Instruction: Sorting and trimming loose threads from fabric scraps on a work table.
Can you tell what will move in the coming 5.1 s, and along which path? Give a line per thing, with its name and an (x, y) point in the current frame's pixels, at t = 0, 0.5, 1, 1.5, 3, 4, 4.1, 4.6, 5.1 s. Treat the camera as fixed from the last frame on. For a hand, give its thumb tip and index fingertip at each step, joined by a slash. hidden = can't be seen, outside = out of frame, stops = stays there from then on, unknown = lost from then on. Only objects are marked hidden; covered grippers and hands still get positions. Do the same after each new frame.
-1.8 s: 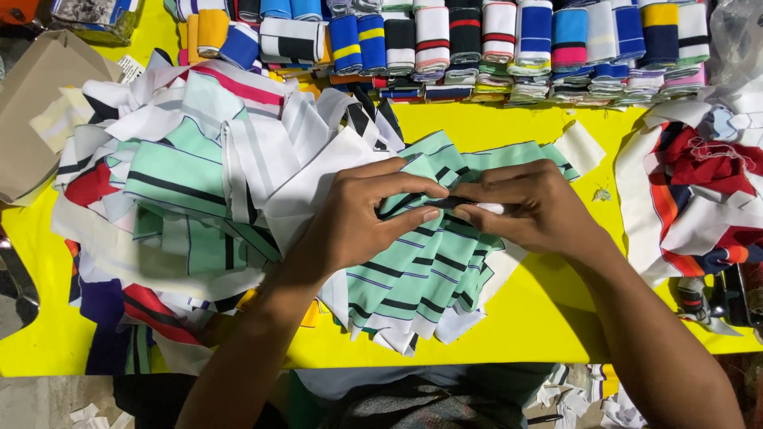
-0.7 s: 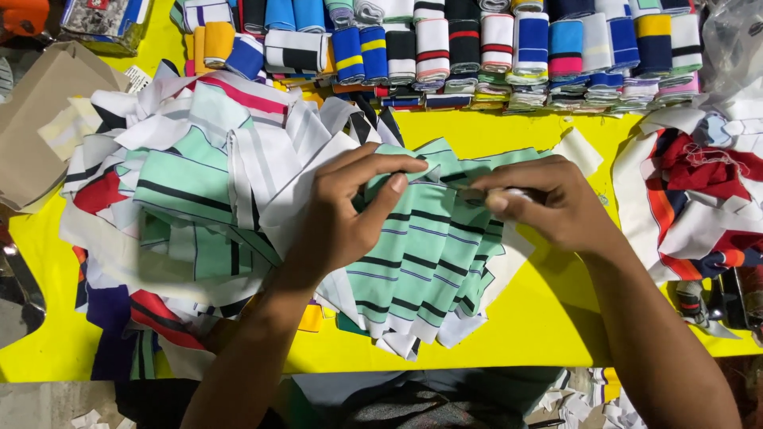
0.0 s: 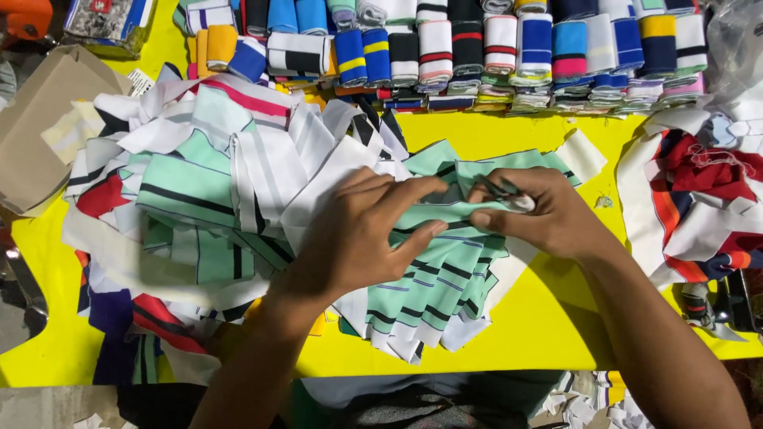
white-handled thread snips: (510, 198) (528, 187) (516, 182) (521, 177) (490, 194) (487, 204) stops
left hand: (433, 220)/(446, 182) (443, 232)/(425, 216) (415, 187)/(457, 182) (423, 203)/(452, 212) (433, 197)/(442, 182) (440, 203)/(451, 189) stops
right hand: (479, 221)/(477, 216) (486, 210)/(468, 192) (478, 194)/(472, 194) (487, 191)/(482, 183) (473, 199)/(454, 189) (465, 209)/(444, 189) stops

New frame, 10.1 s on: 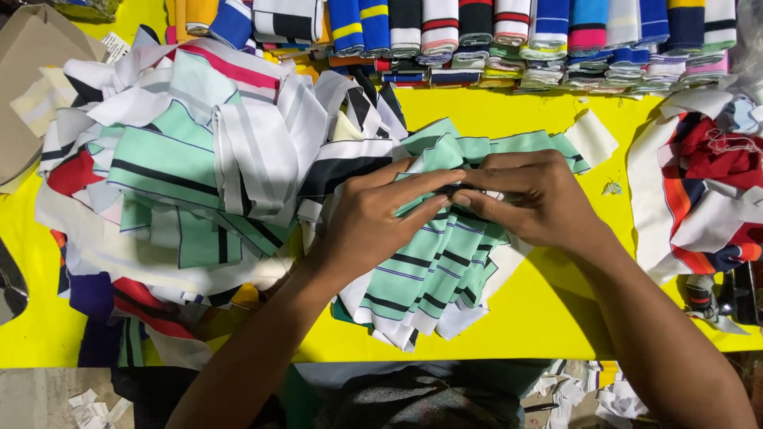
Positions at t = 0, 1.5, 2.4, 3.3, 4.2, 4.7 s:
white-handled thread snips: (484, 193) (506, 202) (586, 201) (500, 184) (505, 168) (484, 179)
left hand: (444, 196)/(464, 176) (440, 201)/(451, 118) (400, 177)/(399, 168) (400, 165)/(391, 139) (407, 188)/(435, 193) (417, 181)/(430, 169)
right hand: (464, 197)/(443, 173) (464, 211)/(470, 206) (546, 208)/(546, 211) (474, 188)/(477, 189) (487, 177)/(480, 126) (495, 187)/(449, 158)

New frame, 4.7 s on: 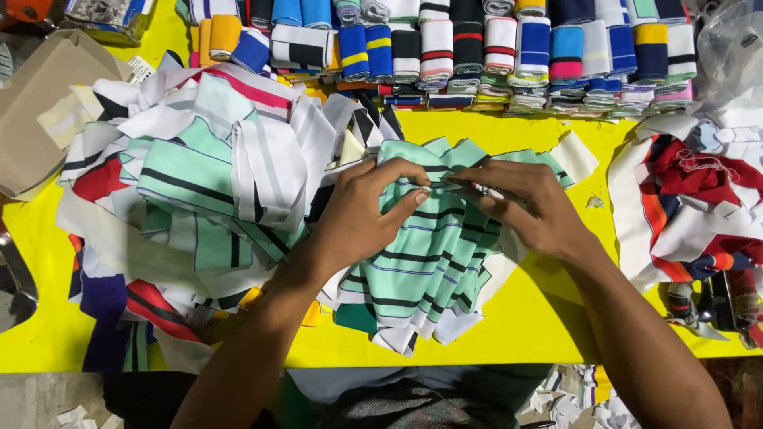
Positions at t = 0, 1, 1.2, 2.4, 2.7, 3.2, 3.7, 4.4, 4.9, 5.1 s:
white-handled thread snips: (479, 189) (482, 196) (482, 197) (483, 201) (483, 201) (484, 203) (481, 203) stops
left hand: (418, 190)/(430, 180) (430, 196)/(436, 178) (430, 195)/(439, 178) (440, 200)/(450, 182) (442, 205)/(451, 185) stops
right hand: (490, 196)/(447, 170) (473, 201)/(449, 186) (474, 202)/(450, 189) (468, 202)/(446, 187) (469, 204)/(447, 182) (465, 205)/(442, 183) (464, 207)/(440, 185) stops

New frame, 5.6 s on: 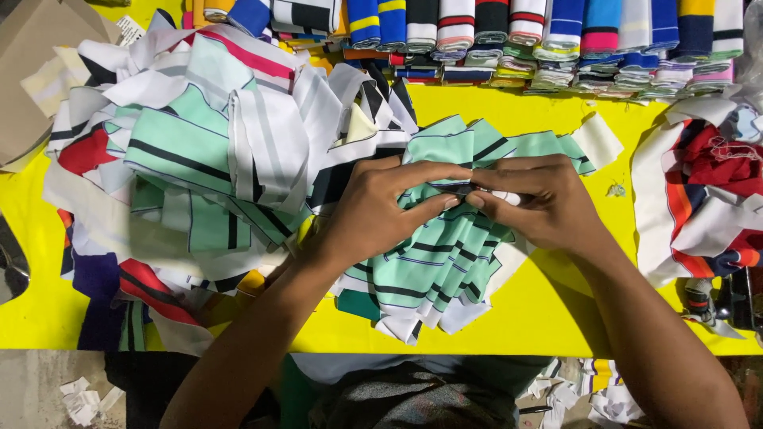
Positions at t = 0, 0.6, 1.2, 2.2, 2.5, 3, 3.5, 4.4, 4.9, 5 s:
white-handled thread snips: (491, 194) (491, 194) (490, 195) (518, 175) (552, 162) (548, 160) (548, 154) (508, 174) (497, 186) (497, 187)
left hand: (454, 195)/(473, 171) (455, 195)/(475, 171) (455, 196)/(477, 168) (447, 185)/(448, 101) (439, 184)/(449, 164) (406, 149)/(416, 162) (415, 162)/(462, 159) (443, 181)/(459, 168) stops
right hand: (476, 197)/(455, 169) (475, 197)/(453, 171) (471, 200)/(452, 174) (502, 189)/(464, 132) (498, 185)/(503, 173) (501, 173)/(495, 164) (504, 172)/(503, 157) (501, 189)/(475, 161) (498, 199)/(468, 173) (500, 197)/(469, 179)

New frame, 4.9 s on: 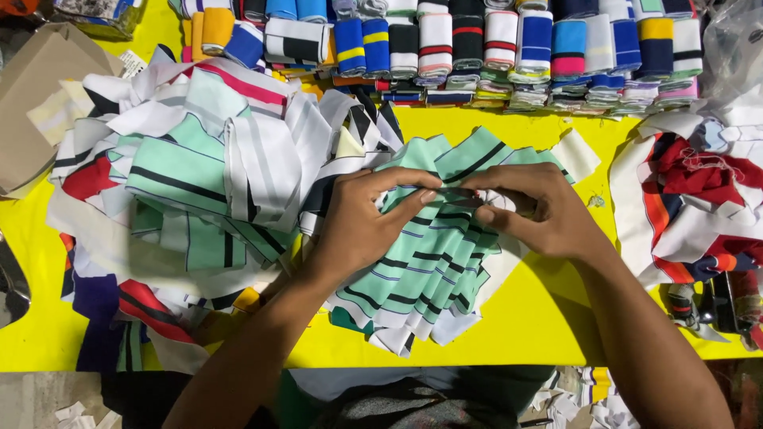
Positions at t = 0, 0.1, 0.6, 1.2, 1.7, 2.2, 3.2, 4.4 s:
left hand: (431, 188)/(445, 181) (432, 191)/(444, 178) (438, 196)/(448, 176) (440, 203)/(452, 182) (439, 203)/(450, 180) (441, 203)/(453, 182) (446, 202)/(457, 183) (431, 192)/(439, 184)
right hand: (483, 211)/(454, 187) (485, 209)/(455, 193) (482, 202)/(455, 190) (469, 205)/(446, 183) (470, 203)/(448, 182) (466, 204)/(446, 179) (466, 205)/(446, 184) (472, 208)/(451, 182)

